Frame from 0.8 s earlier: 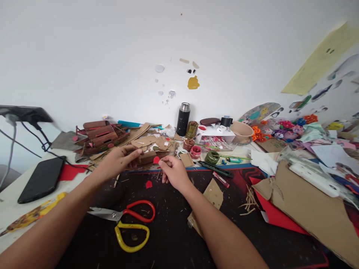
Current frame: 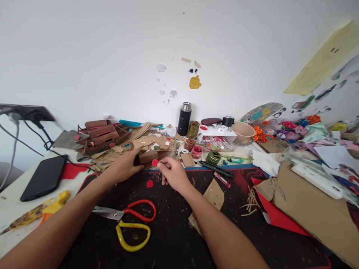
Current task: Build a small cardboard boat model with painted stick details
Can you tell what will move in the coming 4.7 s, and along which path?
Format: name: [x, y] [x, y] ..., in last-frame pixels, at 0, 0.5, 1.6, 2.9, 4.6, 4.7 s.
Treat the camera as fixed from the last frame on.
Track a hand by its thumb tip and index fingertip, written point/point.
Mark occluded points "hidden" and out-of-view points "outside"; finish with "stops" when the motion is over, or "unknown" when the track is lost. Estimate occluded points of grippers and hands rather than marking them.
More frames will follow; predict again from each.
small red paper disc: [155, 163] [156, 161] [154, 164] [175, 147] [155, 179] [155, 179]
brown cardboard boat hull: [151, 161] [151, 161] [151, 165] [157, 160] [144, 162] [144, 163]
cardboard piece with white label: [148, 156] [149, 156] [150, 161] [157, 154] [141, 157] [141, 158]
left hand: [143, 164]/[144, 150] [147, 163]/[146, 149] [148, 169]/[149, 158] [142, 158]/[152, 152] [134, 164]/[138, 149] [133, 165]/[138, 150]
right hand: [157, 164]/[158, 166] [158, 162]/[160, 165] [157, 166]/[158, 168] [174, 148]/[176, 153] [157, 162]/[157, 167] [158, 160]/[159, 166]

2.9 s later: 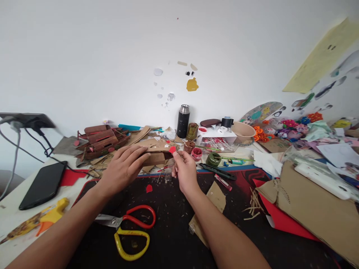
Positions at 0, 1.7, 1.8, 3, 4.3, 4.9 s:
small red paper disc: [173, 150] [153, 184] stops
brown cardboard boat hull: [156, 164] [143, 166] [143, 167] [161, 172] [154, 172] [154, 172]
cardboard piece with white label: [155, 158] [140, 161] [140, 162] [160, 156] [152, 159] [152, 160]
left hand: [141, 162]/[151, 156] [132, 168]/[137, 153] [131, 170]/[137, 154] [148, 161]/[146, 151] [153, 163]/[153, 153] [148, 170]/[154, 152]
right hand: [173, 151]/[175, 157] [155, 166]/[156, 171] [157, 164]/[158, 170] [166, 152]/[157, 159] [155, 164]/[155, 163] [154, 164]/[155, 163]

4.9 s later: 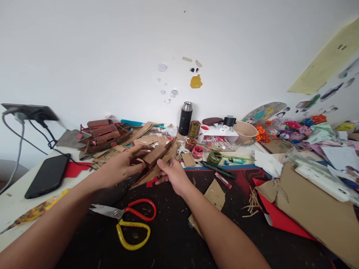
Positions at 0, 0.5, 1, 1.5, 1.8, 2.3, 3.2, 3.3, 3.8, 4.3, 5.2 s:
brown cardboard boat hull: [156, 167] [156, 167] [155, 167] [157, 168] [154, 170] [147, 174] [151, 185] stops
cardboard piece with white label: [154, 155] [155, 155] [155, 156] [154, 158] [151, 159] [148, 161] [154, 159] [155, 158] [156, 156] [158, 159] [155, 156]
left hand: [150, 165]/[156, 148] [154, 162]/[155, 152] [153, 161]/[154, 151] [155, 163]/[155, 149] [148, 171]/[155, 146] [149, 171]/[152, 152] [149, 165]/[154, 159] [148, 167]/[155, 158] [152, 162]/[145, 166] [155, 168]/[148, 172] [160, 160]/[158, 158]
right hand: [157, 160]/[156, 159] [157, 159]/[155, 160] [154, 162]/[155, 160] [153, 161]/[155, 161] [153, 162]/[153, 163] [150, 169]/[155, 176] [160, 161]/[159, 161] [162, 160]/[163, 165] [160, 160]/[160, 161] [160, 164]/[161, 166] [157, 159]/[160, 162]

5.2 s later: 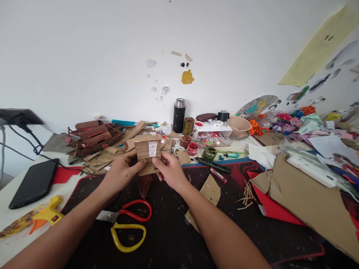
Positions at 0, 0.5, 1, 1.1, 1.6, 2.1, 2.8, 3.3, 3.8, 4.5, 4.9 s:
cardboard piece with white label: [148, 155] [148, 157] [149, 157] [149, 157] [149, 158] [148, 157] [148, 161] [147, 158] [147, 161] [167, 145] [164, 146]
left hand: [152, 160]/[152, 157] [152, 162]/[150, 164] [151, 162]/[151, 164] [153, 162]/[152, 163] [152, 165]/[153, 161] [152, 161]/[152, 158] [151, 162]/[152, 157] [153, 162]/[151, 161] [152, 164]/[152, 165] [116, 131]/[119, 140] [128, 139]/[130, 147]
right hand: [150, 158]/[154, 162] [150, 161]/[154, 164] [151, 161]/[154, 164] [150, 161]/[155, 164] [151, 165]/[153, 165] [150, 164]/[155, 165] [152, 163]/[154, 165] [149, 163]/[152, 166] [149, 166]/[154, 169] [166, 150]/[174, 156] [164, 152]/[172, 158]

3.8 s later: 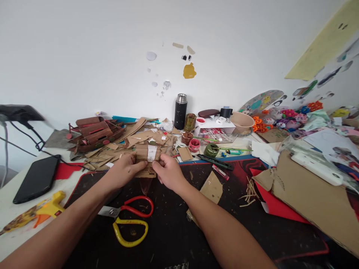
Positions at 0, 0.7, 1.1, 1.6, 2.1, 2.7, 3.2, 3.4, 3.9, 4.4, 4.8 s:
cardboard piece with white label: [148, 158] [168, 142] [166, 143] [155, 150] [151, 150] [151, 150] [147, 152] [150, 154] [151, 155] [149, 157] [150, 161]
left hand: [153, 161]/[153, 162] [115, 127]/[120, 137] [129, 136]/[130, 143] [152, 159]/[150, 164] [154, 159]/[149, 167] [155, 160]/[153, 162] [151, 157]/[153, 155] [153, 158]/[155, 157] [155, 158]/[154, 158] [154, 156]/[154, 154] [153, 159]/[152, 159]
right hand: [150, 163]/[155, 166] [167, 147]/[175, 154] [165, 149]/[173, 155] [157, 153]/[163, 159] [154, 155]/[159, 161] [153, 158]/[155, 158] [150, 158]/[154, 161] stops

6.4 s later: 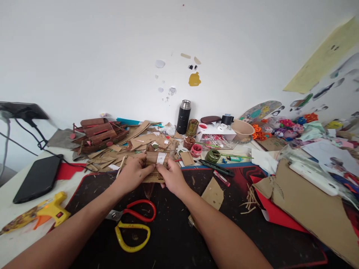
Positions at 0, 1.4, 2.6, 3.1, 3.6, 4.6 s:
left hand: [159, 166]/[155, 167] [161, 164]/[160, 160] [160, 164]/[159, 164] [156, 159]/[159, 158] [158, 159]/[157, 153] [160, 164]/[160, 160]

